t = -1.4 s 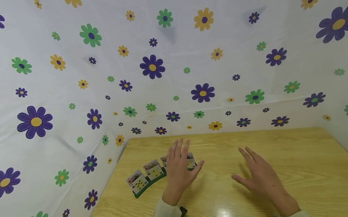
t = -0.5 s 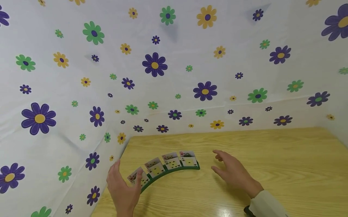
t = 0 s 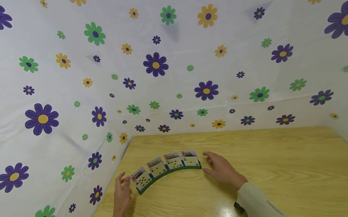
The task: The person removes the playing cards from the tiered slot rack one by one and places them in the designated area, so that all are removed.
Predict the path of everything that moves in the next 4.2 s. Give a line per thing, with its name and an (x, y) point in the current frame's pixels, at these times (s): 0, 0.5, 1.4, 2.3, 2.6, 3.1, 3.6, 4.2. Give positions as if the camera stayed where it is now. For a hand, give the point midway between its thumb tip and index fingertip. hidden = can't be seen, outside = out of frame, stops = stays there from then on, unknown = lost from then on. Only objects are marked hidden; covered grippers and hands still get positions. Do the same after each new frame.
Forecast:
green curved card rack: (169, 172) (169, 172) (178, 169) (204, 166) (212, 165) (220, 164) (222, 162) (224, 161)
ace of clubs card: (191, 161) (191, 161) (201, 160) (232, 161) (241, 162) (253, 164) (256, 163) (256, 163)
five of clubs card: (175, 163) (175, 163) (184, 161) (212, 158) (221, 158) (231, 158) (234, 158) (235, 157)
two of spades card: (158, 169) (158, 169) (167, 166) (194, 160) (203, 159) (212, 159) (214, 158) (215, 158)
seven of clubs card: (142, 181) (142, 181) (152, 176) (178, 167) (186, 165) (194, 163) (196, 162) (197, 163)
queen of hearts card: (189, 154) (189, 154) (200, 153) (231, 153) (242, 154) (253, 155) (255, 154) (257, 154)
left hand: (128, 171) (148, 182) (156, 178) (180, 169) (187, 168) (196, 165) stops
right hand: (202, 161) (198, 163) (206, 162) (234, 163) (243, 165) (256, 165) (258, 167) (264, 164)

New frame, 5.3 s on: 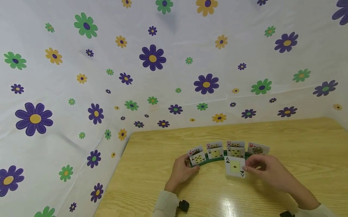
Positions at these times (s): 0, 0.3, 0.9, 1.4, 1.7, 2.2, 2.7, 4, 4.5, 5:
ace of clubs card: (235, 167) (225, 176) (222, 187) (223, 192) stops
five of clubs card: (236, 153) (236, 153) (236, 153) (236, 153) (236, 153) (236, 153) (236, 153) (240, 170) (244, 188) (242, 191)
right hand: (243, 167) (232, 175) (229, 184) (229, 188) (230, 188) (232, 178) (244, 149) (245, 159) (245, 171) (243, 174)

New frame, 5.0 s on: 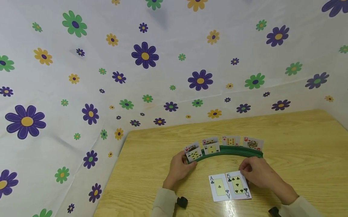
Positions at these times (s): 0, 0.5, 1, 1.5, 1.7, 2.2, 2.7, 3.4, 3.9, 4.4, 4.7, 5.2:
green curved card rack: (223, 151) (223, 151) (223, 150) (223, 150) (223, 150) (223, 150) (222, 150) (216, 155) (216, 154) (221, 148) (223, 149) (223, 150)
two of spades card: (212, 148) (212, 148) (212, 148) (212, 148) (212, 148) (212, 148) (212, 148) (211, 150) (211, 151) (218, 153) (229, 156) (243, 162)
right hand: (239, 168) (238, 169) (238, 167) (238, 172) (238, 172) (235, 170) (224, 157) (217, 146) (218, 149) (223, 149) (233, 152) (246, 153)

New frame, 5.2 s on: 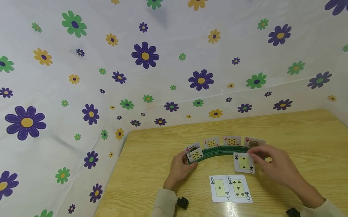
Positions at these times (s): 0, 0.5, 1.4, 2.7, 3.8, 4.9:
green curved card rack: (224, 151) (224, 150) (224, 150) hidden (224, 150) (233, 150)
two of spades card: (244, 163) (256, 174) (259, 185) (257, 184) stops
right hand: (247, 154) (256, 160) (257, 168) (257, 170) (233, 164) (202, 150)

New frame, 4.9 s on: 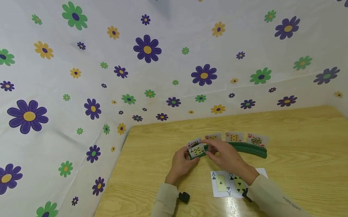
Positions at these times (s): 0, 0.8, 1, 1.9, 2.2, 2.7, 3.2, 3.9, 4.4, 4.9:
green curved card rack: (235, 146) (230, 145) (230, 146) (225, 146) stops
seven of clubs card: (197, 151) (197, 154) (199, 154) (221, 158) (230, 160) (246, 163) (260, 169) (274, 175) (280, 177) (281, 179)
right hand: (204, 146) (204, 150) (206, 150) (226, 150) (235, 151) (248, 151) (260, 155) (274, 157) (279, 159) (280, 162)

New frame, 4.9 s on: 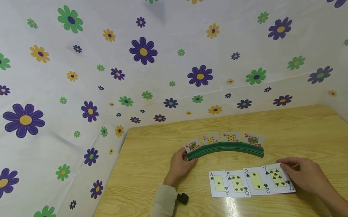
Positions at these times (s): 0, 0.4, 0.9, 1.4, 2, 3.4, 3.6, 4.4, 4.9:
queen of hearts card: (253, 140) (253, 140) (253, 140) (253, 140) (253, 140) (244, 150) (236, 163) (225, 202) (225, 211)
right hand: (277, 160) (277, 162) (274, 161) (268, 151) (261, 138) (253, 148) (244, 158) (228, 188) (227, 199)

